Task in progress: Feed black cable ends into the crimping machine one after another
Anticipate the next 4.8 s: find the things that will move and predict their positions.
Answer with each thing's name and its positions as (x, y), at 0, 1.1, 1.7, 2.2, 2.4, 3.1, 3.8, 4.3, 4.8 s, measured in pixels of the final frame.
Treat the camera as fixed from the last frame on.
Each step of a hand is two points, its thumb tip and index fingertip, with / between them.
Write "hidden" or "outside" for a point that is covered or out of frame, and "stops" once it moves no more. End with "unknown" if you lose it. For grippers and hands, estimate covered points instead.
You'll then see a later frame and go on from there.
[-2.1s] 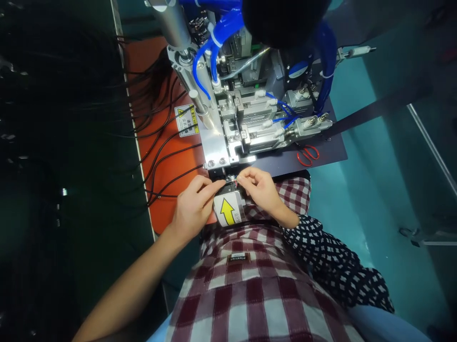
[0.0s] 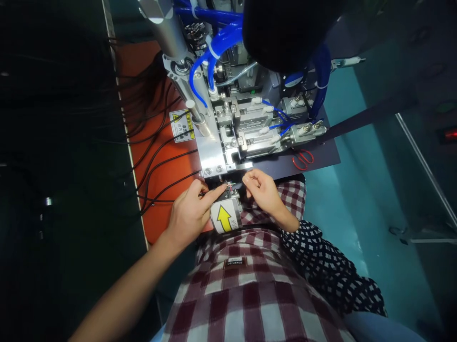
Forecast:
left hand: (212, 196)/(224, 186) (211, 197)/(224, 186) (212, 197)/(224, 186) (212, 196)/(224, 186) (211, 196)/(224, 185) (212, 194)/(216, 187) stops
right hand: (242, 178)/(244, 183) (235, 184)/(235, 186) (236, 181)/(237, 185) (235, 181)/(235, 186) (236, 181)/(236, 186) (238, 178)/(235, 180) (233, 181)/(232, 184) (232, 179)/(234, 184) (232, 189)/(233, 193)

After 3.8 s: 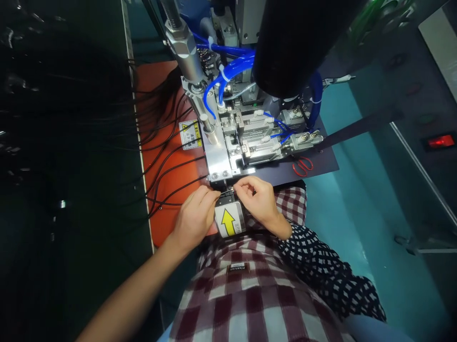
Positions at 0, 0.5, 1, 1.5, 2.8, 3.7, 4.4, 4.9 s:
black cable with stripped end: (227, 191) (228, 192) (228, 193) (228, 193) (232, 191) (231, 191) (228, 193) (210, 192)
left hand: (215, 199)/(221, 196) (210, 201)/(220, 194) (210, 200)/(220, 194) (210, 200)/(219, 196) (223, 203)/(231, 191) (222, 204)/(230, 190) (195, 217)/(204, 196) (197, 210)/(202, 190)
right hand: (236, 186)/(236, 189) (235, 184)/(237, 189) (236, 194)/(236, 197) (240, 190)/(240, 194) (236, 190)/(238, 192) (240, 183)/(240, 189) (236, 185)/(239, 190) (253, 182)/(251, 188)

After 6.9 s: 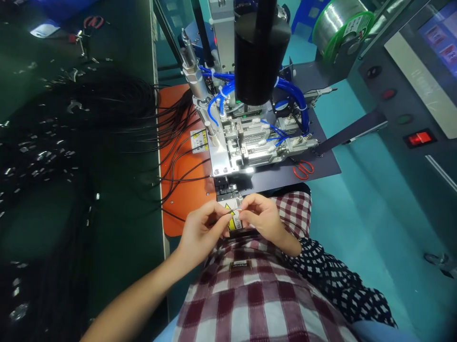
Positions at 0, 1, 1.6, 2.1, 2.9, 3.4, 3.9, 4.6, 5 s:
black cable with stripped end: (231, 213) (236, 221) (224, 207) (226, 207) (230, 213) (234, 215) (232, 218) (228, 213) (227, 214)
left hand: (231, 216)/(228, 219) (233, 226)/(236, 228) (224, 208)/(224, 212) (227, 210)/(227, 214) (231, 214)/(227, 217) (231, 218)/(233, 219) (231, 219)/(233, 225) (226, 217)/(229, 219) (226, 217)/(229, 221)
right hand: (236, 213)/(241, 212) (240, 219)/(243, 222) (238, 200)/(238, 204) (231, 204)/(228, 207) (248, 201)/(245, 207) (245, 209)/(239, 200) (236, 217)/(237, 217) (230, 217)/(233, 213) (230, 222)/(240, 213)

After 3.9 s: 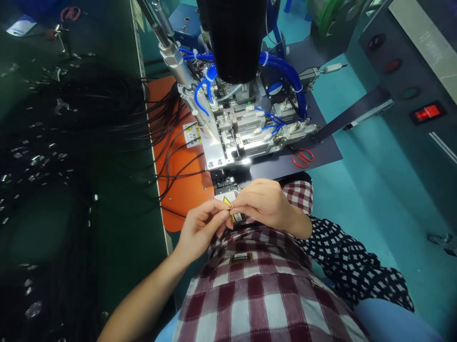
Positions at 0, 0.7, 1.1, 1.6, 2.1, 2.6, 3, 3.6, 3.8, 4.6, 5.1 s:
red-handled scissors: (301, 157) (301, 157) (301, 157) (301, 157) (301, 157) (301, 157) (301, 157) (301, 157) (301, 157) (302, 158) (279, 204)
black cable with stripped end: (229, 210) (225, 206) (224, 207) (225, 209) (227, 207) (228, 204) (226, 201) (228, 200) (228, 199) (221, 198) (218, 195)
left hand: (228, 212)/(231, 217) (223, 209)/(227, 212) (223, 210)/(226, 213) (224, 212)/(227, 215) (226, 208)/(228, 214) (227, 207)/(229, 212) (225, 204)/(226, 207) (227, 203)/(228, 205) (226, 203)/(227, 204) (222, 201)/(225, 204) (218, 196)/(223, 203)
right hand: (232, 210)/(234, 209) (227, 209)/(230, 205) (227, 214)/(238, 205) (227, 211)/(233, 206) (231, 212)/(229, 202) (233, 204)/(233, 198) (230, 199)/(233, 202) (233, 194)/(234, 197) (233, 195)/(235, 199) (308, 162)/(304, 158) (275, 207)/(269, 203)

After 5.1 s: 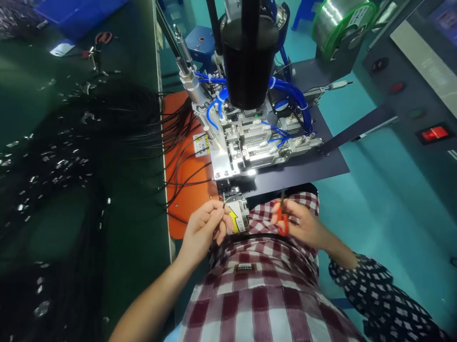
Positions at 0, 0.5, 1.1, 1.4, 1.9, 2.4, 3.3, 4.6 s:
red-handled scissors: (283, 218) (241, 210) (234, 207) (234, 208) (252, 213) (312, 175) (302, 172) (302, 172)
black cable with stripped end: (224, 205) (213, 203) (212, 206) (212, 206) (215, 206) (235, 218) (229, 212) (229, 209)
left hand: (224, 207)/(228, 213) (215, 205)/(219, 211) (214, 208)/(218, 216) (213, 209)/(217, 218) (217, 209)/(220, 216) (232, 224)/(232, 226) (229, 209)/(228, 216) (230, 208)/(228, 210)
right hand: (279, 220)/(273, 215) (236, 215)/(244, 202) (231, 211)/(241, 202) (229, 212)/(238, 203) (242, 224)/(252, 213) (310, 177)/(312, 168) (231, 218)/(234, 221) (233, 209)/(233, 209)

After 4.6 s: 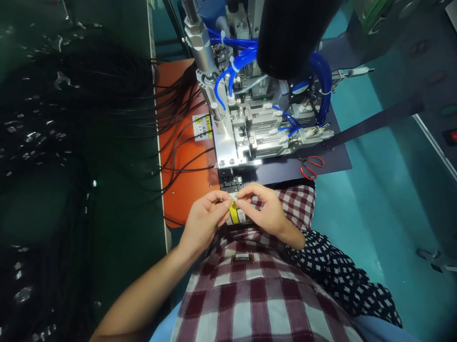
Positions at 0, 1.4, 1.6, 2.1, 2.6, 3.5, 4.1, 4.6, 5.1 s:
black cable with stripped end: (232, 200) (232, 201) (232, 200) (232, 200) (237, 203) (237, 200) (236, 182) stops
left hand: (234, 199)/(230, 201) (233, 199)/(231, 201) (233, 199)/(231, 201) (234, 199)/(232, 201) (236, 206)/(236, 201) (236, 201)/(237, 202) (220, 189)/(235, 182) stops
right hand: (236, 201)/(236, 201) (235, 200)/(236, 202) (235, 201)/(236, 203) (236, 200)/(236, 202) (237, 203)/(241, 209) (243, 197)/(248, 202) (243, 178)/(245, 184) stops

